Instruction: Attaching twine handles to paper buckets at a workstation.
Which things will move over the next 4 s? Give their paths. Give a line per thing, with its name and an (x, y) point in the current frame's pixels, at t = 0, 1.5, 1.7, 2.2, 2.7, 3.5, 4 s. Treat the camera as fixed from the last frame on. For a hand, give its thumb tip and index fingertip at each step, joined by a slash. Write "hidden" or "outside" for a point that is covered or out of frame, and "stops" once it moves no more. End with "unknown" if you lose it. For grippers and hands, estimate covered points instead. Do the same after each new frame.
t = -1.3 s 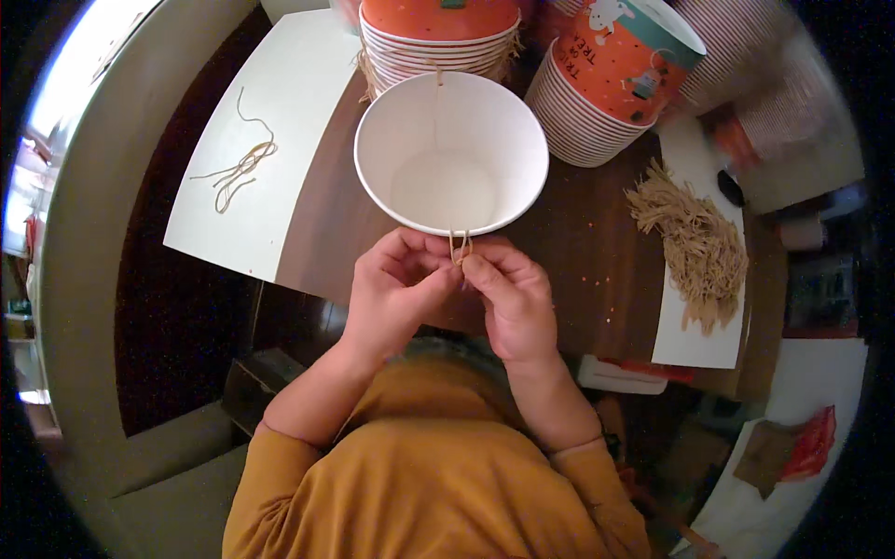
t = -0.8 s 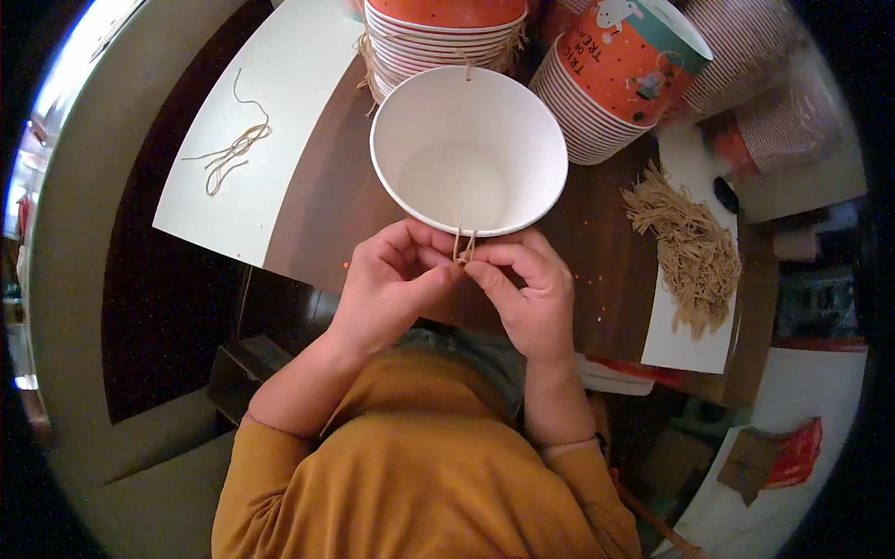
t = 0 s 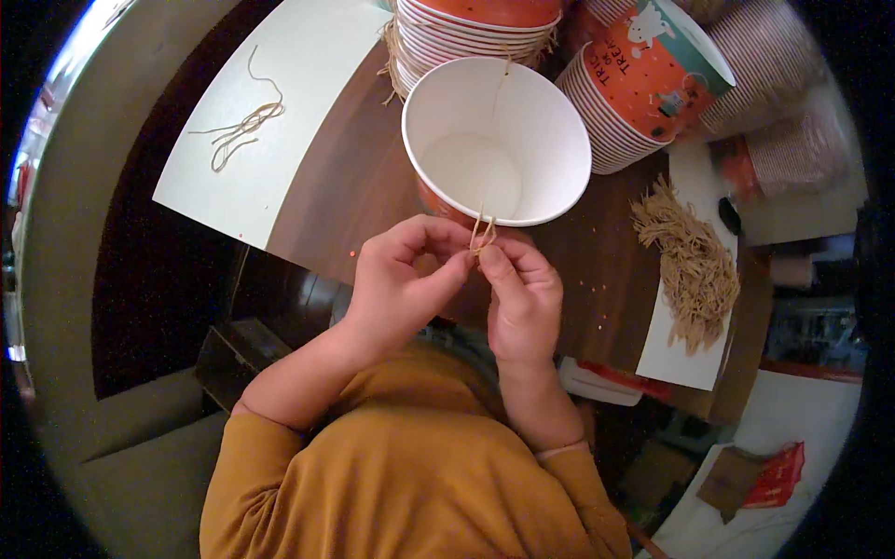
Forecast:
piece of twine: (481, 239) (498, 247) (499, 250) (495, 247) (490, 250) (493, 265) (491, 255)
left hand: (467, 253)/(464, 228) (481, 278)/(487, 266) (475, 280)/(473, 270) (476, 285)/(479, 267) (463, 281)/(478, 262) (457, 296)/(476, 283) (454, 285)/(467, 273)
right hand: (488, 248)/(477, 243) (502, 265)/(498, 263) (502, 264)/(498, 261) (493, 265)/(492, 263) (510, 236)/(488, 240) (527, 238)/(511, 250) (534, 240)/(547, 234)

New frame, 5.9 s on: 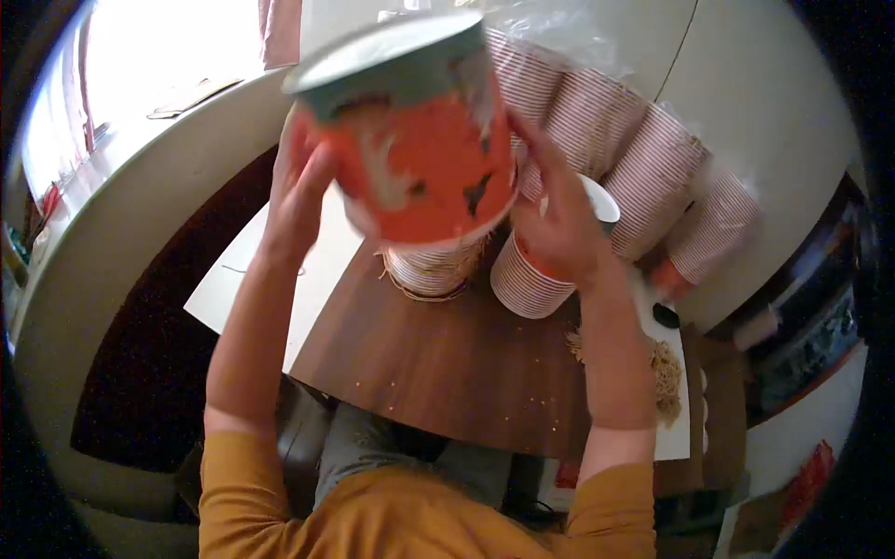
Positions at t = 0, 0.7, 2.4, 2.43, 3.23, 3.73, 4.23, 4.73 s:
orange Halloween paper bucket: (408, 133) (443, 167) stops
piece of twine: hidden hidden hidden hidden hidden hidden (645, 343) (674, 266)
left hand: (325, 141)/(322, 89) (419, 206)/(383, 156) (347, 327)/(347, 317) (347, 327)/(347, 317) (334, 329)/(337, 321) (367, 345)/(372, 340) (442, 363)/(449, 355) (561, 310)/(568, 300)
right hand: (514, 188)/(513, 114) (501, 223)/(504, 188) (540, 396)/(547, 386) (541, 396)/(547, 385) (532, 400)/(537, 391) (643, 363)/(644, 363) (646, 340)/(647, 342) (687, 265)/(683, 272)

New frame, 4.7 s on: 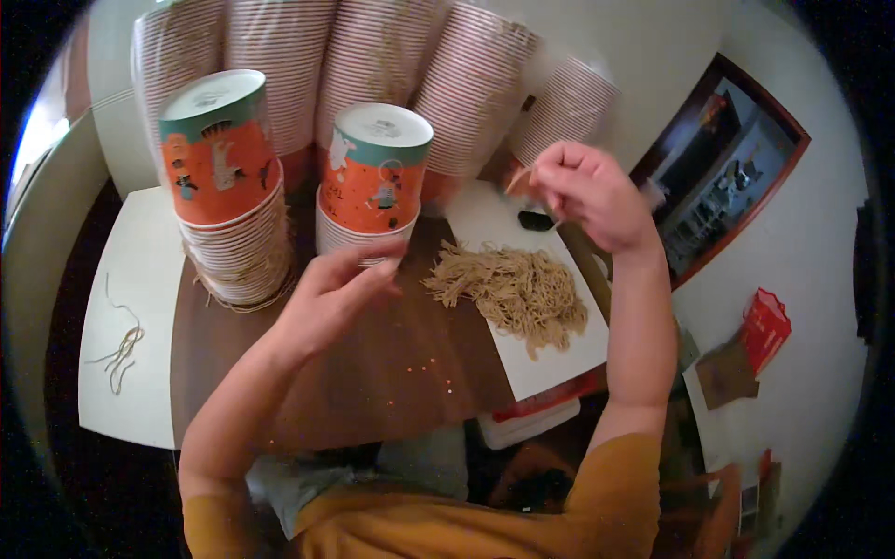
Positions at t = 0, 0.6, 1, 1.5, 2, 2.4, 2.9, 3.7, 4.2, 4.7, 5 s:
orange Halloween paper bucket: (373, 170) (373, 170) (373, 170) (377, 168) (361, 202) (333, 355) (334, 307) (354, 336) stops
piece of twine: (523, 175) (466, 309) (446, 360) (448, 357) (450, 355) (451, 353) (368, 342) (328, 380) (320, 380) stops
left hand: (390, 274)/(400, 255) (448, 340)/(458, 346) (443, 298)/(441, 266) (355, 97)/(362, 112) (245, 178)/(215, 135) (314, 372)/(279, 370) (272, 375)/(263, 327) (314, 409)/(314, 363) (303, 410)/(277, 380) (306, 413)/(289, 389) (307, 412)/(290, 388)
right hand: (541, 169)/(538, 179) (492, 285)/(491, 264) (441, 313)/(424, 302) (430, 112)/(426, 118) (552, 171)/(522, 177) (476, 297)/(467, 309) (390, 338)/(382, 334) (355, 366)/(348, 374) (336, 366)/(338, 373) (342, 370)/(341, 377) (334, 372)/(335, 377)

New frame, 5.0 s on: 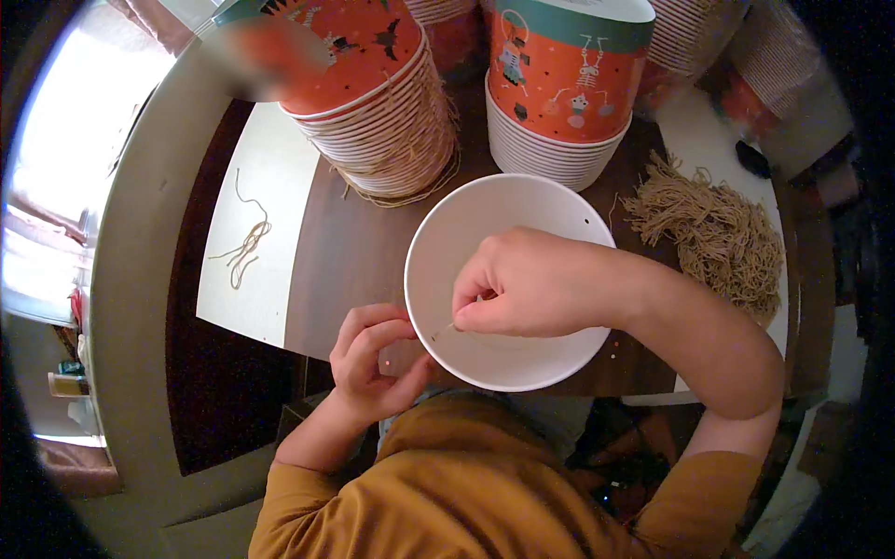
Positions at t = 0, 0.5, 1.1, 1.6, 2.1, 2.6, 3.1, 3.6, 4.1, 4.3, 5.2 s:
orange Halloween paper bucket: (510, 282) (510, 282) (512, 283) (512, 282) (513, 281) (514, 283) (518, 311) (521, 326) (532, 268) (541, 273) (527, 281)
piece of twine: (446, 328) (449, 334) (449, 333) (446, 333) (444, 335) (437, 338) (450, 338) (461, 420) (485, 369) (480, 380) (474, 387)
left hand: (428, 349)/(411, 323) (426, 351)/(413, 327) (427, 347)/(416, 327) (427, 347)/(419, 327) (425, 344)/(418, 325) (426, 343)/(420, 330) (420, 358)/(420, 351) (408, 362)/(413, 357) (469, 366)/(467, 349) (463, 390)/(481, 376) (461, 392)/(462, 396)
right hand: (468, 321)/(472, 321) (473, 329)/(475, 329) (466, 330)/(462, 325) (461, 330)/(455, 323) (456, 328)/(455, 326) (451, 329)/(456, 330) (482, 333)/(480, 332) (503, 460)/(514, 455) (494, 413)/(493, 402) (470, 423)/(470, 411) (489, 392)/(478, 371)

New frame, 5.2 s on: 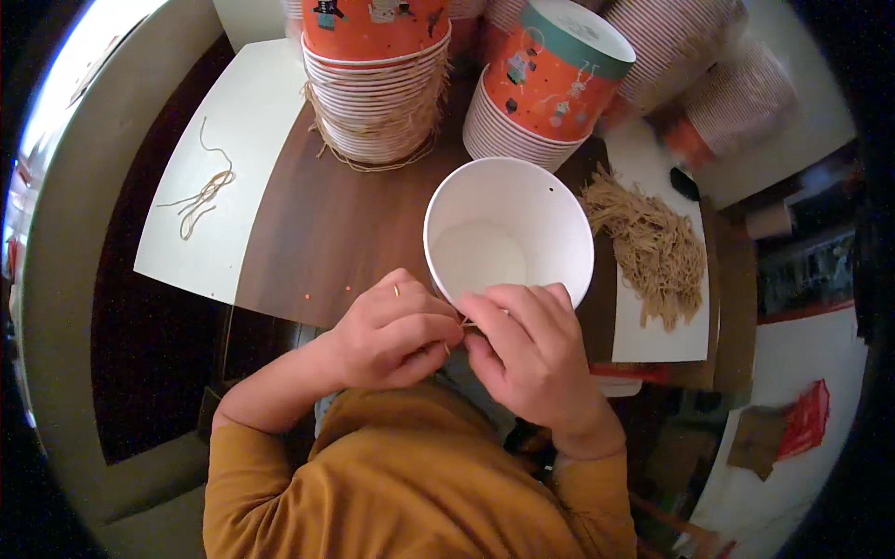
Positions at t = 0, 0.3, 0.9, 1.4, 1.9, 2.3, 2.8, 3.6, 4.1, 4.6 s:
orange Halloween paper bucket: (508, 238) (506, 241) (478, 223) (461, 216) (443, 209) (452, 207) (434, 196) (362, 174) (346, 176) (352, 177)
piece of twine: (464, 326) (462, 321) (447, 312) (438, 314) (419, 303) (422, 306) (392, 281) (367, 263) (360, 262) (369, 261)
left hand: (445, 336)/(455, 332) (443, 329)/(447, 324) (427, 327)/(434, 322) (419, 321)/(422, 315) (404, 315)/(399, 304) (407, 307)/(407, 303) (386, 288)/(376, 283) (368, 267)/(355, 261) (358, 269)/(346, 264) (360, 279)/(362, 266)
right hand: (477, 331)/(474, 306) (485, 341)/(485, 318) (465, 330)/(478, 299) (444, 334)/(449, 316) (438, 309)/(446, 298) (427, 337)/(434, 327) (421, 295)/(425, 279) (388, 270)/(387, 252) (376, 254)/(362, 258) (385, 256)/(367, 257)

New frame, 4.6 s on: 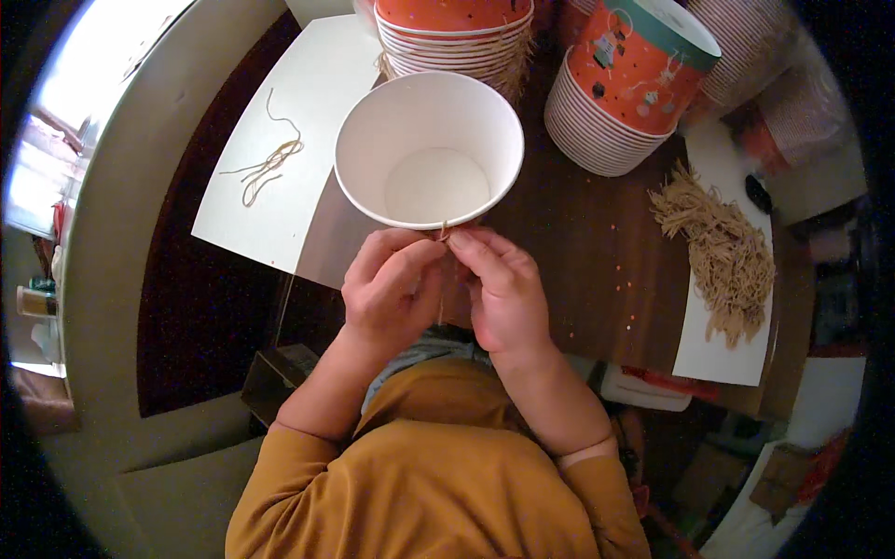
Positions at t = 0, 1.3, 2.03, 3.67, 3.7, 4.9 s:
orange Halloween paper bucket: (429, 151) (439, 147) (440, 147) (434, 150) (434, 149) (399, 148)
left hand: (432, 257)/(436, 244) (425, 249)/(427, 252) (436, 258)/(435, 252) (417, 257)/(416, 256) (418, 259)/(417, 259) (406, 263)/(415, 268)
right hand: (461, 236)/(441, 235) (454, 241)/(454, 239) (463, 229)/(441, 230) (449, 251)/(451, 242) (448, 252)/(447, 244) (456, 210)/(450, 211)

